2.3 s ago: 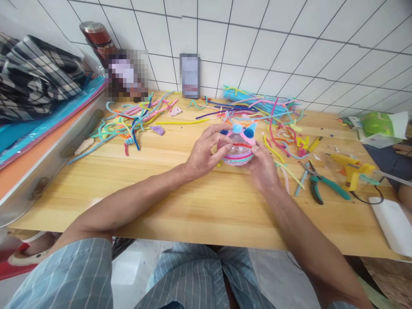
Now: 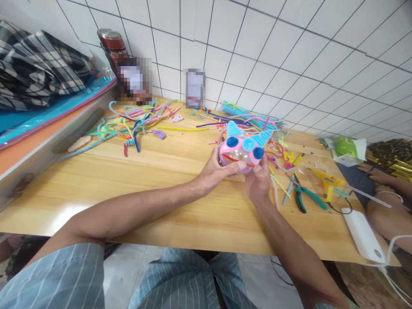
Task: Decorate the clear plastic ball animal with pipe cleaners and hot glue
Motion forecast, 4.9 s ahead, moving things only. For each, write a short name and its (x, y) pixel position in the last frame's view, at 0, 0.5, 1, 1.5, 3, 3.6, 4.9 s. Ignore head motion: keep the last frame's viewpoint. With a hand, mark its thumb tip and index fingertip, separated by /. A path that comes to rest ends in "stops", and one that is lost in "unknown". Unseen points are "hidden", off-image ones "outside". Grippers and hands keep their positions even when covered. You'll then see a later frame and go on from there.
clear plastic ball animal with pipe cleaner decorations: (241, 153) (240, 151) (232, 155) (234, 155) (235, 155) (248, 178) (240, 159)
left hand: (252, 164)/(234, 146) (251, 164)/(232, 147) (248, 166)/(227, 147) (251, 161)/(239, 150) (237, 156)/(236, 142) (245, 173)/(245, 163) (245, 161)/(242, 146)
right hand: (252, 164)/(250, 149) (251, 164)/(248, 148) (242, 161)/(242, 147) (249, 158)/(242, 144) (326, 180)/(322, 181) (368, 73)/(346, 80) unknown

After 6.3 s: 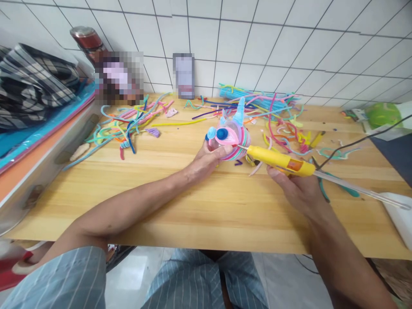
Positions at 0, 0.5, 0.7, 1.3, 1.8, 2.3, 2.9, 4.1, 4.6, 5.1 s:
clear plastic ball animal with pipe cleaner decorations: (230, 139) (231, 139) (231, 140) (232, 141) (232, 142) (232, 142) (232, 144) (235, 146) (237, 151) (240, 151)
yellow hot glue gun: (282, 161) (280, 162) (280, 162) (281, 163) (281, 164) (281, 165) (280, 167) (362, 150) (371, 155) (364, 161)
left hand: (240, 145)/(238, 125) (241, 148)/(237, 127) (241, 146)/(237, 126) (243, 148)/(237, 126) (242, 148)/(238, 128) (241, 149)/(239, 130) (242, 150)/(241, 132) (241, 151)/(238, 130) (243, 158)/(237, 131) (249, 163)/(241, 134)
right hand: (266, 168)/(264, 169) (265, 169)/(265, 172) (265, 169)/(266, 173) (265, 170)/(266, 173) (266, 171)/(268, 175) (266, 171)/(265, 173) (266, 172)/(267, 175) (321, 152)/(313, 149) (353, 155)/(354, 158) (343, 164)/(349, 162)

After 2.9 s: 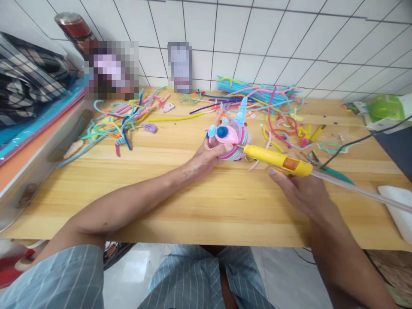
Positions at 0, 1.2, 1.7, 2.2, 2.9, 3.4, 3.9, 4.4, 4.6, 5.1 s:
clear plastic ball animal with pipe cleaner decorations: (230, 138) (233, 141) (235, 146) (238, 146) (232, 144) (241, 141) (232, 144) (231, 144) (231, 144) (238, 141)
yellow hot glue gun: (279, 160) (361, 141) (369, 147) (364, 153) stops
left hand: (241, 144)/(239, 126) (240, 146)/(236, 124) (242, 153)/(235, 125) (247, 157)/(240, 128) (247, 155)/(240, 140) (235, 143)/(230, 131) (245, 154)/(229, 133) (245, 154)/(227, 134) (246, 157)/(226, 132) (237, 144)/(230, 129)
right hand: (266, 166)/(267, 170) (322, 145)/(314, 142) (353, 149)/(354, 151) (343, 157)/(350, 156) (240, 148)/(250, 136) (255, 143)/(255, 137) (245, 147)/(249, 139) (241, 149)/(247, 141) (241, 151)/(247, 141) (252, 147)/(253, 140)

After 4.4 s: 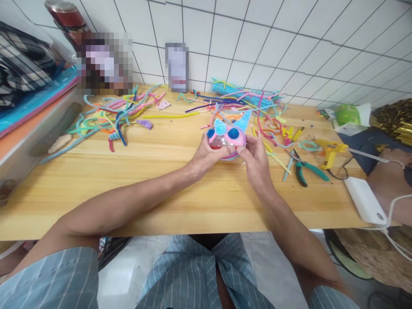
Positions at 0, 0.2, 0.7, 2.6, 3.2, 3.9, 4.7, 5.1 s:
clear plastic ball animal with pipe cleaner decorations: (227, 140) (227, 140) (233, 137) (238, 135) (231, 136) (229, 137) (230, 136) (227, 135)
left hand: (240, 148)/(223, 131) (241, 150)/(221, 129) (232, 139)/(225, 126) (230, 136)/(223, 131) (230, 141)/(219, 130) (227, 140)/(219, 131) (225, 138)/(219, 131) (223, 134)/(222, 128)
right hand: (236, 144)/(240, 138) (236, 146)/(240, 138) (245, 143)/(246, 137) (251, 139)/(246, 135) (244, 142)/(243, 135) (246, 140)/(241, 137) (248, 140)/(243, 136) (253, 139)/(244, 132)

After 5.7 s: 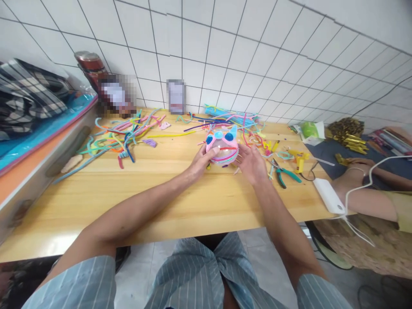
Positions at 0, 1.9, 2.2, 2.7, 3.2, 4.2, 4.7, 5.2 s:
right hand: (249, 143)/(237, 146) (253, 145)/(253, 146) (252, 148)/(257, 146) (258, 144)/(262, 147) (270, 140)/(265, 142) (228, 154)/(228, 147) (229, 151)/(228, 147) unknown

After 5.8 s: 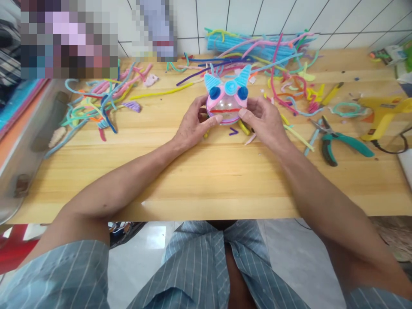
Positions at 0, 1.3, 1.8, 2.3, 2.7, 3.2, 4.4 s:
left hand: (221, 119)/(216, 98) (214, 110)/(215, 100) (223, 112)/(216, 101) (220, 111)/(215, 101) (207, 102)/(202, 98) (197, 92)/(198, 105) (230, 129)/(217, 102)
right hand: (235, 109)/(239, 103) (237, 105)/(236, 104) (230, 107)/(237, 106) (230, 106)/(239, 107) (261, 94)/(259, 98) (259, 152)/(259, 155) (226, 128)/(240, 104)

